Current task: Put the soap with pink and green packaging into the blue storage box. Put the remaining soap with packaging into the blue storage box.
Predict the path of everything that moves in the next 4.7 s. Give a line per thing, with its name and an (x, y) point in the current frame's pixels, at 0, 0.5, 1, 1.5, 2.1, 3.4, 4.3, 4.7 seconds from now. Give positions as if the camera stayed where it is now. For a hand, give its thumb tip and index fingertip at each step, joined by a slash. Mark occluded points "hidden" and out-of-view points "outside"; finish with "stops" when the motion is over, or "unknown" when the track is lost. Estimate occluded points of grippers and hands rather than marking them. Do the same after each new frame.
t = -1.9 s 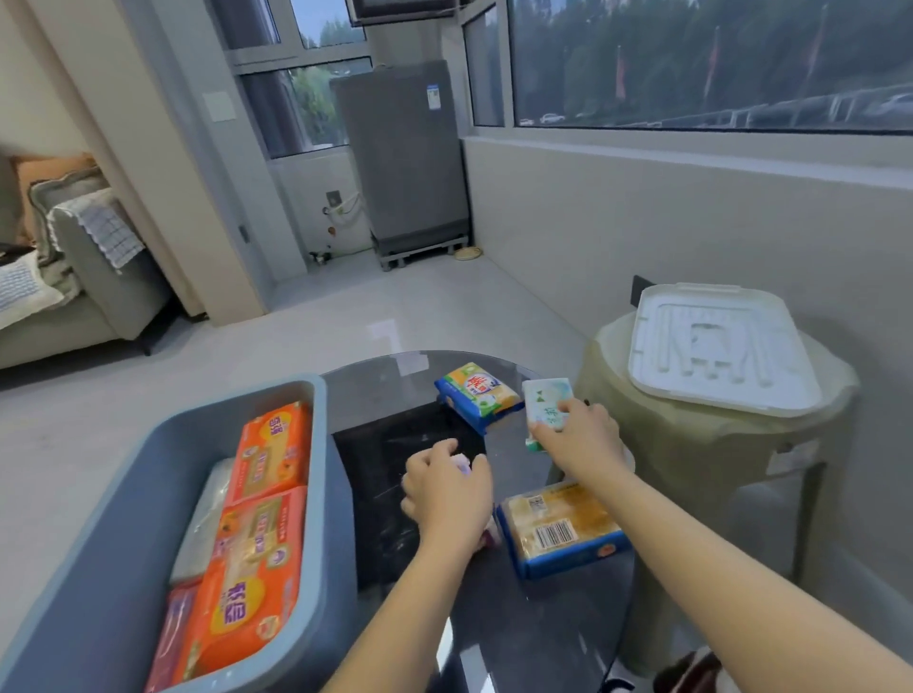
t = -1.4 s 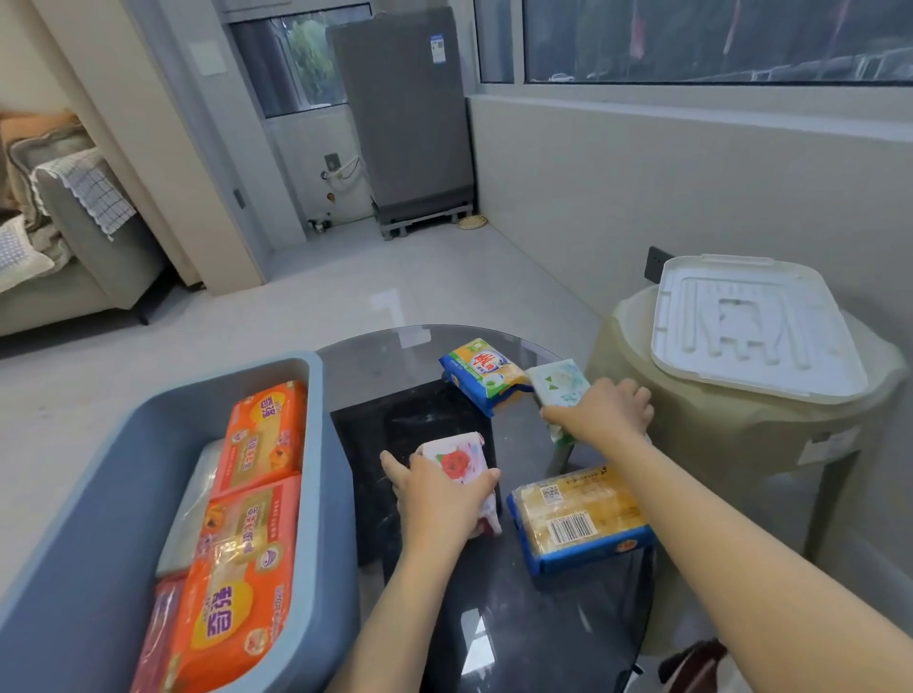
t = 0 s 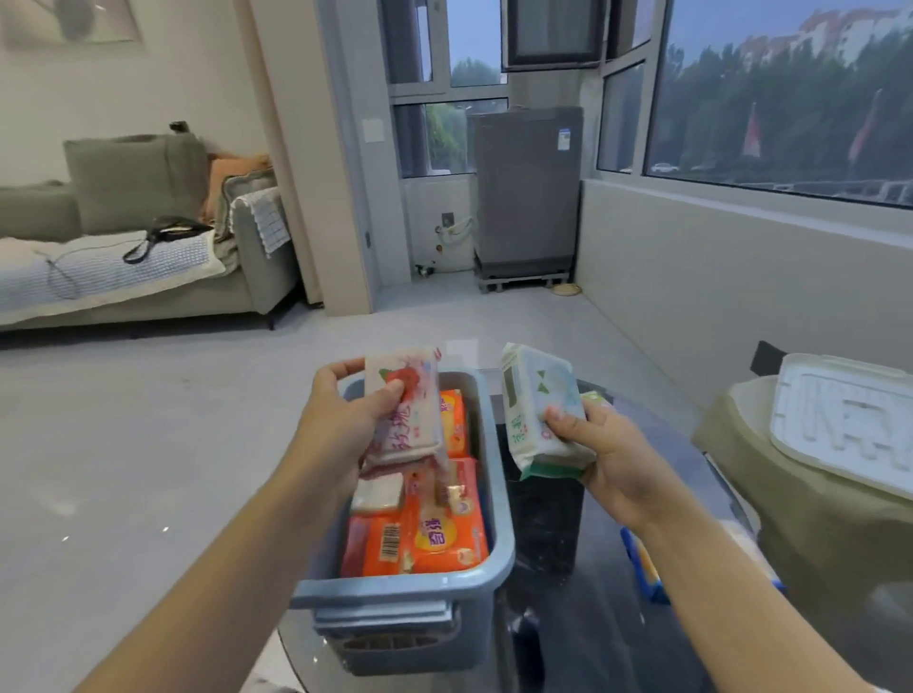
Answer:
pink-and-white wrapped soap: (404, 407) (382, 430) (379, 456) (369, 484) stops
green-and-white wrapped soap: (544, 410) (501, 423) (508, 425) (389, 415) (371, 429) (375, 422) stops
yellow-blue soap with barcode: (692, 560) (692, 560) (692, 560) (692, 560) (692, 560) (695, 561) (704, 537) (732, 518)
left hand: (400, 380)/(372, 364) (392, 408)/(364, 389) (395, 429)/(380, 398) (341, 394)/(361, 389) (352, 425)/(341, 390) (621, 455)/(591, 445) (627, 428)/(577, 414) (640, 393)/(577, 392)
right hand: (548, 414)/(529, 406) (503, 426)/(490, 407) (510, 432)/(499, 406) (382, 400)/(391, 398) (374, 422)/(394, 423) (663, 558)/(654, 512) (666, 521)/(705, 534) (699, 488)/(710, 510)

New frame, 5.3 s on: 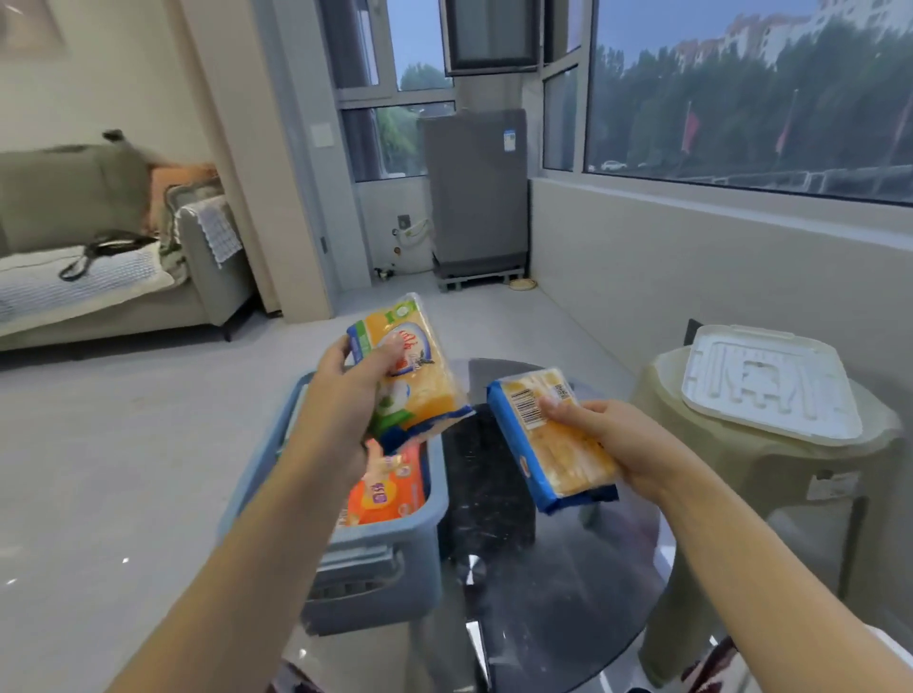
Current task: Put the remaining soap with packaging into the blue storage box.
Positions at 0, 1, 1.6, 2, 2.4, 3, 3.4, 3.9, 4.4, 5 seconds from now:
yellow-blue soap with colorful label: (405, 372) (322, 492) hidden hidden hidden hidden hidden hidden hidden hidden
yellow-blue soap with barcode: (552, 437) (403, 433) (335, 451) (322, 483) (488, 386) stops
blue storage box: (349, 507) (349, 507) (349, 507) (349, 507) (359, 494) (434, 461) (455, 434) (454, 430) (439, 416) (439, 415)
left hand: (401, 337)/(382, 331) (323, 478)/(310, 479) (288, 417)/(302, 410) (288, 450)/(275, 435) (269, 444)/(268, 441) (373, 438)/(371, 446) (438, 403)/(437, 425) (342, 386)/(346, 397) (347, 405)/(337, 411) (455, 385)/(445, 368)
right hand: (539, 407)/(533, 427) (365, 399)/(382, 419) (314, 410)/(331, 418) (302, 450)/(340, 464) (345, 463)/(347, 458) (500, 407)/(495, 380) (549, 379)/(550, 390) (547, 406)/(565, 377) (534, 360)/(538, 345) (584, 374)/(573, 378)

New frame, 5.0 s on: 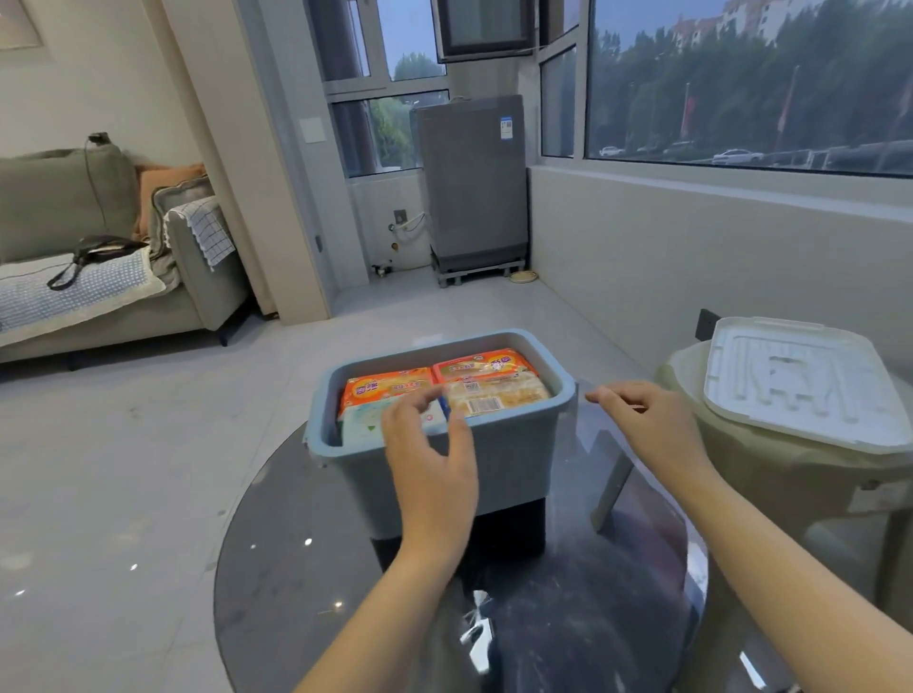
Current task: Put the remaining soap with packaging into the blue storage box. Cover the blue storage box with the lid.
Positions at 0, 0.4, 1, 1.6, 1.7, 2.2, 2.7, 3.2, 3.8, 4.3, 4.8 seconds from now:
white box lid with handle: (803, 381) (813, 372) (810, 355) (647, 282) (620, 250) (429, 318) (421, 351) (435, 381) stops
left hand: (456, 406)/(444, 387) (655, 374)/(654, 360) (674, 381)/(680, 379) (608, 271)/(580, 249) (582, 247)/(559, 214) (325, 315)/(283, 286) (314, 360)/(315, 357) (325, 386)/(332, 392) (327, 384)/(332, 393) (328, 387)/(328, 403) (323, 389)/(307, 413)
right hand: (601, 386)/(588, 390) (714, 395)/(714, 391) (752, 370)/(751, 377) (744, 267)/(747, 273) (733, 244)/(732, 251) (581, 274)/(560, 278) (536, 317)/(524, 297) (534, 356)/(544, 338) (533, 359)/(528, 363) (531, 357)/(545, 375) (537, 358)/(548, 382)

